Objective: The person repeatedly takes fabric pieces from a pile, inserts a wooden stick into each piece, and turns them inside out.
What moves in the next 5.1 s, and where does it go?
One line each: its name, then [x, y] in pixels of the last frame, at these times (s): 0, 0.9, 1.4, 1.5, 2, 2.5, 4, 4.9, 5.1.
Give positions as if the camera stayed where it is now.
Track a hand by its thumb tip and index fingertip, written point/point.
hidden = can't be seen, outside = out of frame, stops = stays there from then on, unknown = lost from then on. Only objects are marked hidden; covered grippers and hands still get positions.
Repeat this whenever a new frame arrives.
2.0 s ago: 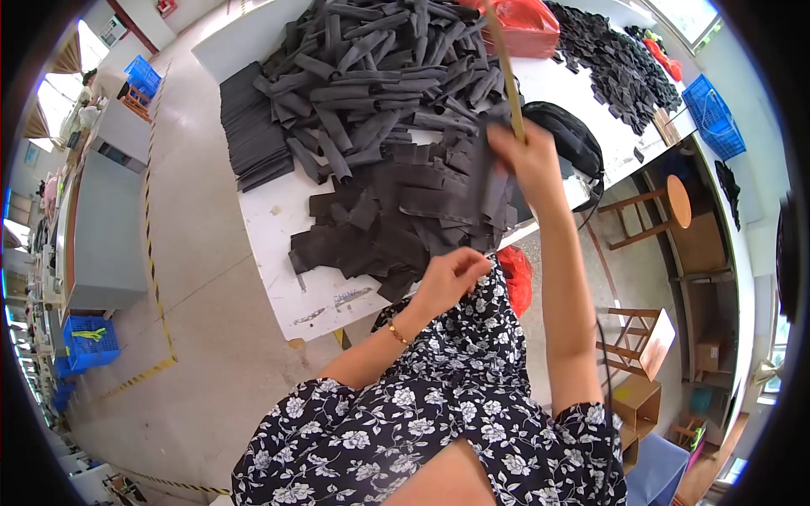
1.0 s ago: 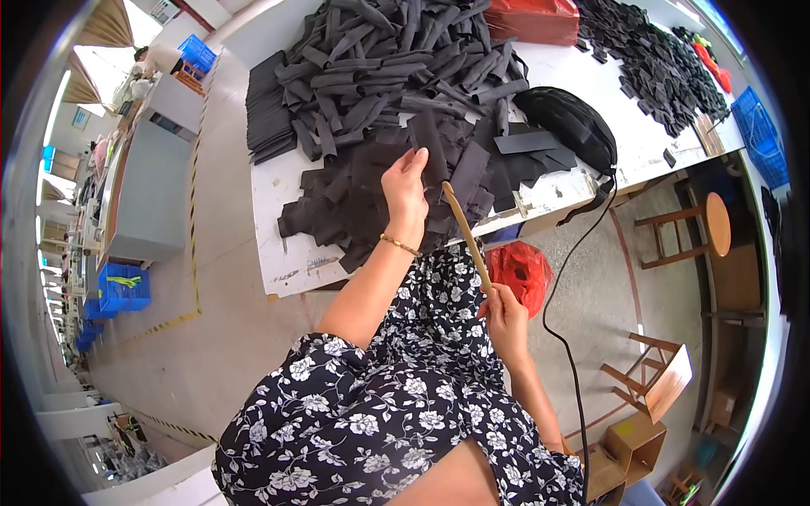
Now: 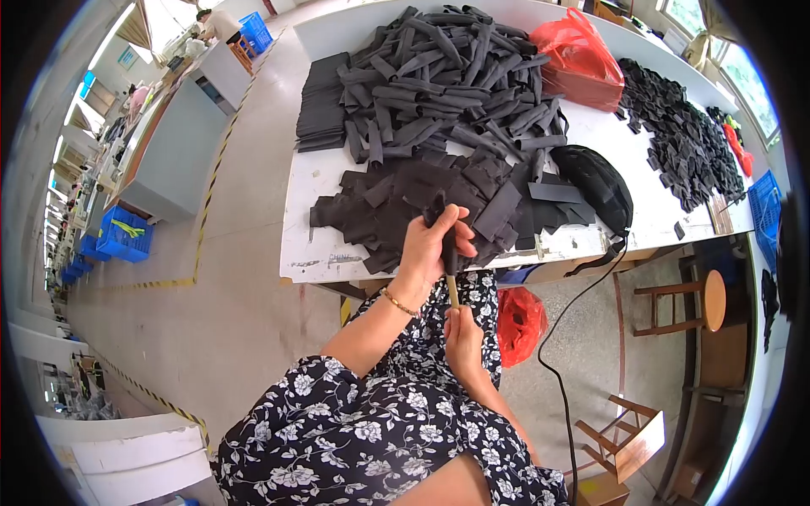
wooden stick: [451, 278] [478, 187] [610, 151] [585, 119] [504, 159] [494, 137] [528, 155] [506, 259] [498, 255]
dark gray fabric sleeve: [444, 234] [425, 219] [520, 169] [516, 168] [443, 222] [454, 222] [415, 94] hidden hidden
left hand: [453, 207]/[464, 214] [389, 164]/[406, 169] [450, 286]/[440, 305] [441, 290]/[434, 312] [437, 199]/[441, 197] [444, 212]/[441, 208] [419, 95]/[408, 84] [465, 205]/[465, 203] [468, 211]/[470, 209]
right hand: [455, 312]/[449, 317] [435, 237]/[443, 230] [567, 156]/[550, 155] [555, 138]/[545, 146] [463, 210]/[469, 210] [474, 204]/[477, 203] [515, 187]/[504, 183] [527, 299]/[530, 290] [523, 293]/[525, 284]

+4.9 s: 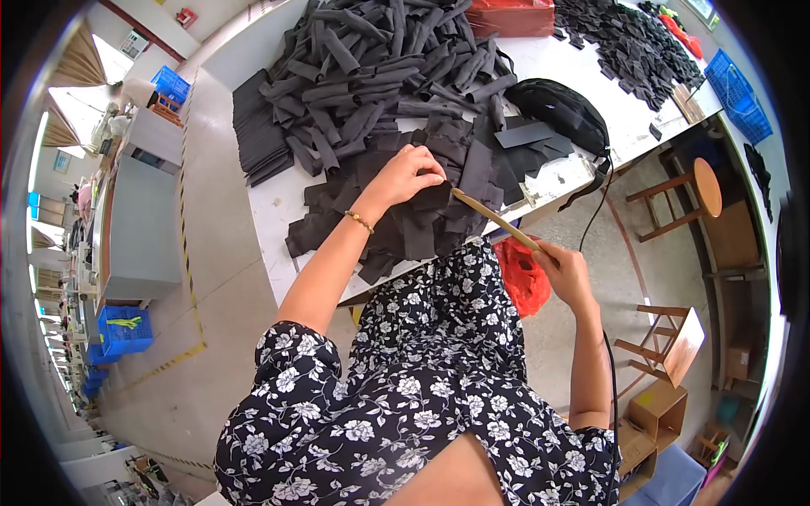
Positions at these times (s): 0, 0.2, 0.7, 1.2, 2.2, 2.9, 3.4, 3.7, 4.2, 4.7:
wooden stick: [501, 223] [492, 221] [500, 224] [424, 210] [445, 260] [422, 292] [494, 202] [407, 226] [450, 200] [534, 123]
dark gray fabric sleeve: [428, 195] [426, 195] [426, 199] [412, 210] [366, 210] [366, 208] [375, 213] [380, 214] [439, 217] [484, 185]
left hand: [441, 182]/[440, 179] [446, 188]/[447, 184] [437, 186]/[438, 182] [386, 201]/[385, 168] [317, 167]/[336, 165] [313, 172]/[332, 170] [330, 189]/[343, 187] [345, 182]/[362, 184] [425, 195]/[437, 188] [432, 282]/[437, 293]
right hand: [536, 256]/[536, 245] [530, 251]/[529, 241] [542, 256]/[541, 245] [454, 248]/[450, 234] [499, 324]/[497, 314] [415, 320]/[417, 321] [454, 205]/[458, 207] [411, 223]/[407, 216] [433, 211]/[434, 209] [508, 114]/[500, 111]

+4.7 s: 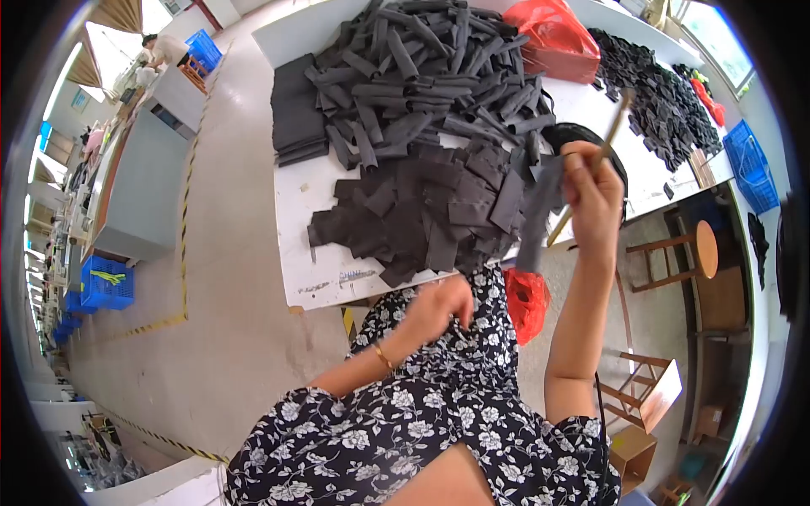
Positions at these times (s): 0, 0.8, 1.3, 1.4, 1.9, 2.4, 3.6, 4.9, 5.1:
wooden stick: [591, 168] [519, 228] [513, 241] [505, 241] [552, 243] [542, 273] [491, 238] [484, 281] [467, 291]
dark gray fabric sleeve: [538, 213] [477, 243] [476, 258] [472, 273] [410, 60] hidden hidden hidden hidden
dark gray fabric sleeve: hidden hidden hidden hidden hidden [521, 172] [484, 212] [475, 231] [451, 223]
left hand: [468, 292]/[468, 304] [423, 176]/[430, 188] [471, 250]/[471, 243] [479, 285]/[476, 276] [427, 74]/[419, 73] [509, 175]/[499, 174] [492, 197]/[499, 191] [482, 212]/[490, 213] [448, 175]/[458, 182]
right hand: [572, 156]/[565, 151] [487, 234]/[494, 234] [489, 234]/[490, 221] [491, 227]/[488, 222] [560, 224]/[550, 218] [542, 296]/[544, 278] [495, 260]/[495, 236] [483, 308]/[476, 316] [474, 339]/[471, 348]

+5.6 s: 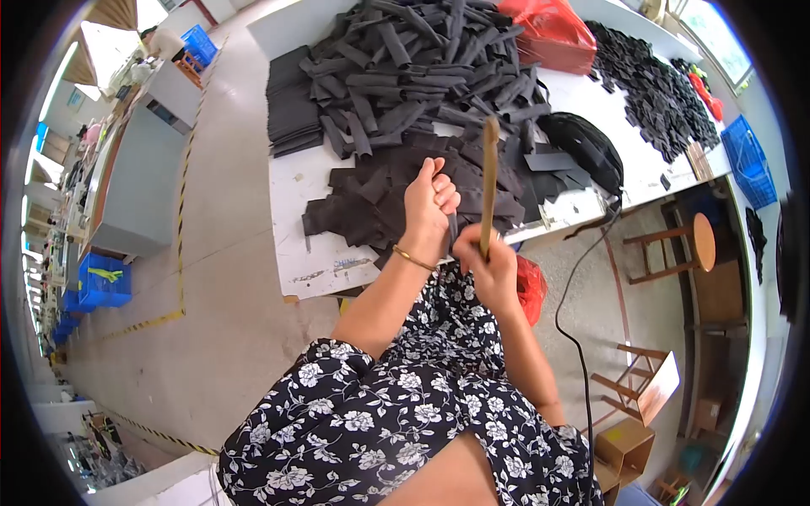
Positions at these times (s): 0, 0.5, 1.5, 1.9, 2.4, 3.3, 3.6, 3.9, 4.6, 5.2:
wooden stick: [489, 196] [550, 190] [543, 64] [564, 214] [558, 233] [446, 208] [442, 255] [445, 283] [520, 168] [563, 120]
dark gray fabric sleeve: [453, 228] [494, 218] [523, 109] hidden hidden hidden hidden hidden hidden hidden
dark gray fabric sleeve: hidden hidden hidden [502, 203] [492, 198] [440, 204] [423, 206] [422, 216] [461, 215] [509, 201]
left hand: [428, 157]/[440, 163] [485, 218]/[485, 207] [499, 206]/[496, 202] [504, 210]/[501, 206] [484, 192]/[484, 189] [451, 206]/[467, 211] [431, 188]/[447, 198] [418, 181]/[435, 192] [407, 161]/[417, 159] [437, 213]/[452, 228]
right hand: [459, 249]/[462, 247] [499, 222]/[510, 217] [543, 92]/[541, 95] [585, 253]/[586, 240] [589, 261]/[587, 246] [459, 254]/[458, 251] [449, 279]/[447, 291] [456, 319]/[453, 338] [477, 211]/[474, 212] [527, 161]/[523, 163]

